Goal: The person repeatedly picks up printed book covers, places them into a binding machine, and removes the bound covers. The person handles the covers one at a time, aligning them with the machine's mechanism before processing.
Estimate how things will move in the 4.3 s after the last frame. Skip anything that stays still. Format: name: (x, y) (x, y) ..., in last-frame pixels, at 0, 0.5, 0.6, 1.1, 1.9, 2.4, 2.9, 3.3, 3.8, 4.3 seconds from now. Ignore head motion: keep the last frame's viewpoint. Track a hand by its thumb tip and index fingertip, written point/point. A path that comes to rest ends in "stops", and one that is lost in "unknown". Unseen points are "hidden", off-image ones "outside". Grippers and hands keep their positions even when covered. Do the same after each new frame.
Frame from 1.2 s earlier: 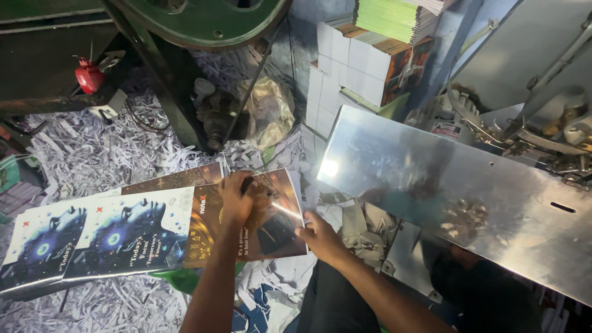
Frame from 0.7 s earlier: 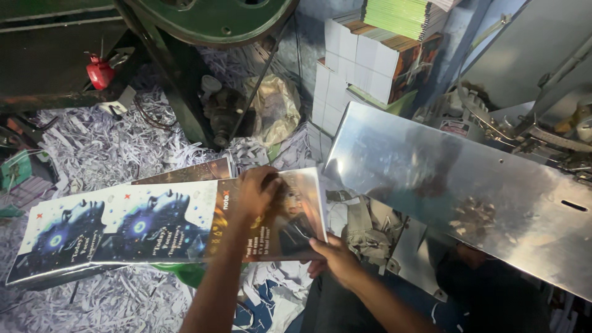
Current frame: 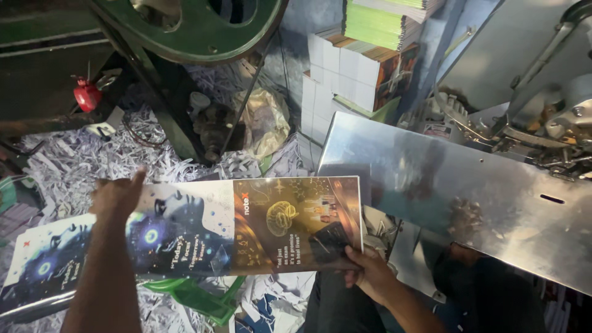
blue and gold printed book cover with pages: (235, 227) (244, 212) (243, 207) (246, 202) (243, 164) (284, 126) (320, 148) (352, 164) (383, 177) (414, 181)
left hand: (145, 172)/(135, 187) (113, 222)/(120, 209) (108, 227)/(114, 204) (88, 186)/(90, 181) (64, 125)/(63, 107) (143, 46)/(148, 26) (228, 72)/(236, 65) (265, 96)/(272, 91) (287, 104)/(294, 98) (311, 108)/(317, 102)
right hand: (351, 249)/(344, 251) (364, 233)/(359, 240) (369, 225)/(363, 231) (401, 186)/(378, 202) (404, 189)/(393, 187) (421, 171)/(411, 178) (446, 164)/(448, 174) (485, 172)/(493, 191) (526, 181)/(534, 200) (565, 194)/outside

